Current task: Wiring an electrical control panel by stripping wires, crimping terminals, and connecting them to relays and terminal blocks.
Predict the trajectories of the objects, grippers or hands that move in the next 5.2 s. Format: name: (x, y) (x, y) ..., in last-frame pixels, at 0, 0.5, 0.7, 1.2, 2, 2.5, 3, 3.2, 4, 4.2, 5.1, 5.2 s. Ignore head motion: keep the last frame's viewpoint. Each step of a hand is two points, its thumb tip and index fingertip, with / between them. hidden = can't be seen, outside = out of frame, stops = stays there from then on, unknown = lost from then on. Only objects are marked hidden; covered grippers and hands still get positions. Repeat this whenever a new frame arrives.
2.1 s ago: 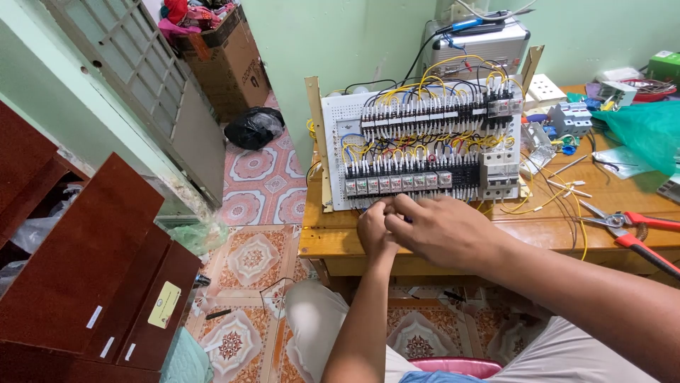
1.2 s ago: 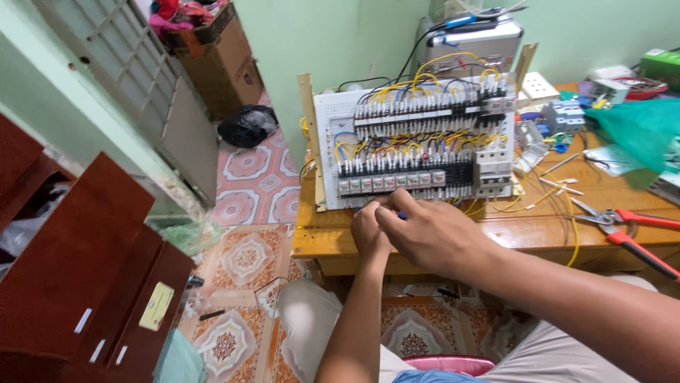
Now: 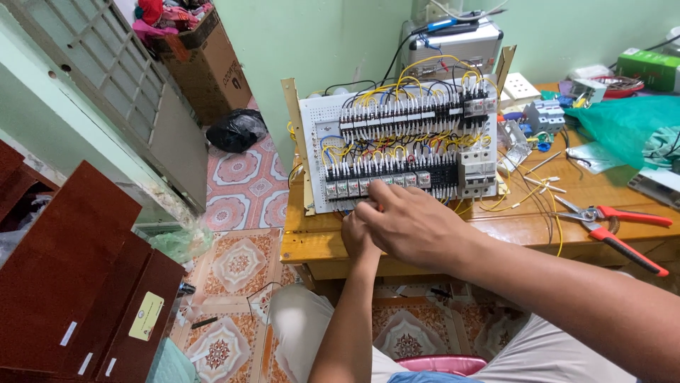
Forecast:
orange and blue screwdriver: (386, 211) (385, 205) (380, 209) (392, 203) (393, 199) (392, 201) stops
left hand: (383, 215)/(379, 223) (383, 216)/(380, 224) (378, 219)/(380, 226) (381, 214)/(381, 210) stops
right hand: (369, 224)/(370, 216) (380, 218)/(378, 220) (378, 226)/(370, 217) (394, 220)/(385, 213) (403, 213)/(390, 209) (402, 216)/(392, 213) (402, 220)/(396, 221) (402, 220)/(397, 221) (398, 220)/(389, 218) (398, 218)/(381, 211) (394, 228)/(390, 224) (395, 226)/(390, 224)

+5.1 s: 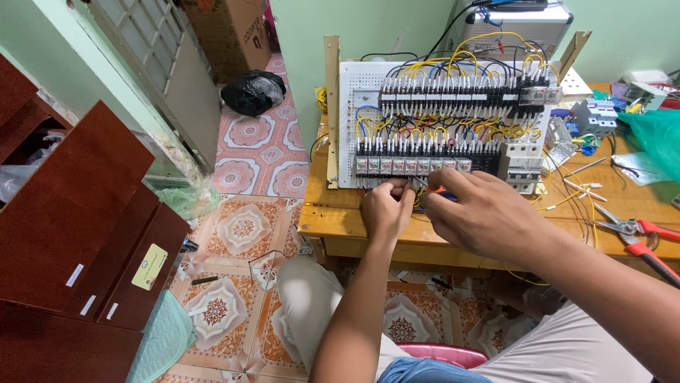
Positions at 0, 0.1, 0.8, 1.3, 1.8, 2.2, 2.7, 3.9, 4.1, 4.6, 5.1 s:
orange and blue screwdriver: (438, 189) (438, 189) (430, 188) (427, 189) (424, 190) hidden hidden (450, 194) (456, 188) (450, 188) (439, 186)
yellow jumper wire with white ferrules: hidden hidden hidden hidden hidden hidden (396, 226) (385, 192) (381, 191) stops
left hand: (409, 190)/(409, 190) (409, 190)/(409, 189) (411, 186)/(409, 188) (412, 193)/(408, 190) (409, 188)/(408, 189) (410, 198)/(407, 195) (392, 213)/(401, 204) (381, 188)/(375, 184) (376, 185)/(372, 181) (368, 187)/(364, 180) (374, 191)/(374, 188)
right hand: (433, 212)/(429, 208) (434, 211)/(429, 208) (441, 212)/(433, 202) (433, 206)/(442, 201) (428, 205)/(442, 200) (431, 205)/(438, 201) (437, 203)/(438, 199) (459, 212)/(457, 200) (460, 205)/(470, 189) (456, 204)/(464, 189) (442, 202)/(457, 192)

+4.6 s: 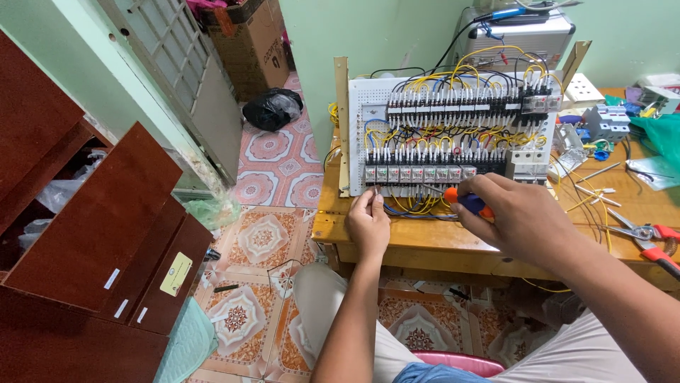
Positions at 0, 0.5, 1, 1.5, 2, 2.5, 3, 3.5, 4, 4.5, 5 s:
orange and blue screwdriver: (452, 195) (442, 193) (425, 200) (412, 202) (400, 203) (434, 196) (422, 197) (413, 195) (386, 195) hidden hidden
left hand: (377, 196)/(374, 190) (383, 200)/(384, 197) (383, 202)/(382, 197) (382, 201)/(381, 196) (380, 201)/(379, 196) (390, 203)/(387, 196) (394, 205)/(388, 195) (391, 203)/(387, 193) (393, 200)/(387, 191) (386, 204)/(387, 193) (387, 202)/(387, 191)
right hand: (457, 210)/(465, 196) (445, 209)/(459, 199) (434, 217)/(434, 204) (422, 217)/(423, 204) (410, 221)/(410, 205) (444, 214)/(447, 193) (430, 216)/(432, 197) (418, 208)/(423, 193) (394, 206)/(381, 203) (376, 203)/(387, 195) (377, 205)/(386, 198)

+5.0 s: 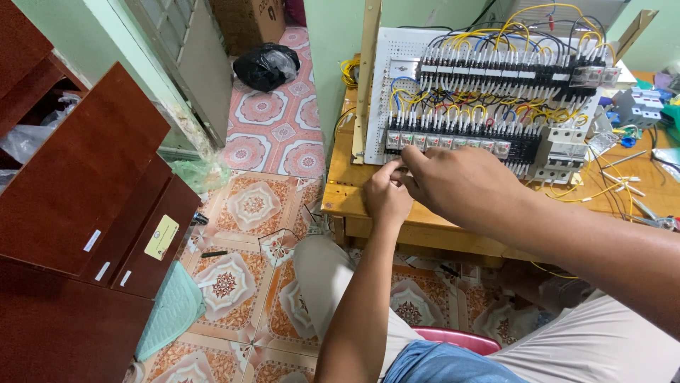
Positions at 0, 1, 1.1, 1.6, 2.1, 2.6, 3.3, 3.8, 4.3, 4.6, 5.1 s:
orange and blue screwdriver: hidden (419, 166) (415, 175) (419, 171) hidden hidden (428, 169) (428, 171) (428, 174) (427, 171) (448, 167)
left hand: (409, 175)/(410, 163) (406, 179)/(382, 147) (411, 175)/(381, 144) (409, 177)/(403, 171) (412, 172)/(408, 165) (410, 171)/(408, 166) (412, 169)/(412, 168) stops
right hand: (411, 178)/(421, 170) (408, 182)/(418, 179) (417, 193)/(415, 186) (420, 185)/(417, 178) (419, 183)/(412, 177) (423, 184)/(421, 175) (435, 190)/(436, 182) (432, 194)/(432, 185) (433, 192)/(438, 188) (435, 189)/(426, 185) (441, 180)/(453, 175)

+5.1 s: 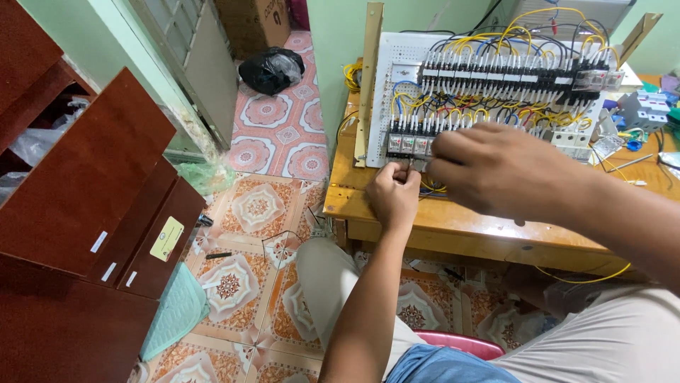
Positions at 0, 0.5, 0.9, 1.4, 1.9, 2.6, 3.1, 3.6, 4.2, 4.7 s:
orange and blue screwdriver: (447, 168) (486, 160) (475, 161) (451, 153) hidden hidden hidden hidden (584, 163) outside
right hand: (438, 181)/(449, 176) (479, 180)/(484, 177) (463, 184)/(467, 179) (449, 178)/(451, 170) (435, 174)/(434, 170) (424, 187)/(417, 181) (435, 181)/(418, 174) (431, 172)/(431, 169) (547, 171)/(570, 159) outside

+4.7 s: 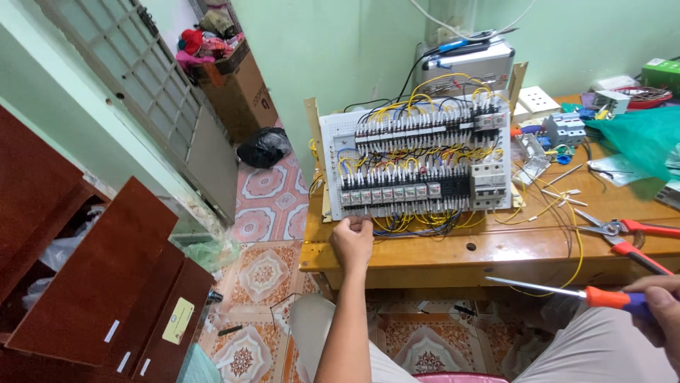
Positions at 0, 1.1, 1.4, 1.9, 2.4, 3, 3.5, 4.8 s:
orange and blue screwdriver: (600, 297) outside (659, 201) (655, 202) outside stops
red-handled cutters: (620, 233) (620, 233) (620, 233) (620, 233) (620, 233) (620, 233) (620, 233) (639, 238)
short yellow wire piece: hidden hidden hidden (555, 198) (571, 173) (505, 223) (492, 248) (429, 298)
left hand: (366, 222)/(367, 228) (387, 230)/(386, 233) (513, 257)/(514, 253) (549, 211)/(546, 201) (573, 171)/(573, 157) (492, 236)/(500, 231) (485, 251)/(487, 252) (434, 277)/(447, 272)
right hand: (652, 288)/(625, 293) (676, 231)/(678, 215) (641, 223)/(650, 206) (632, 232)/(644, 214) (553, 225)/(556, 215) (532, 207)/(533, 213) (510, 248)/(501, 243) (638, 268)/(644, 223)

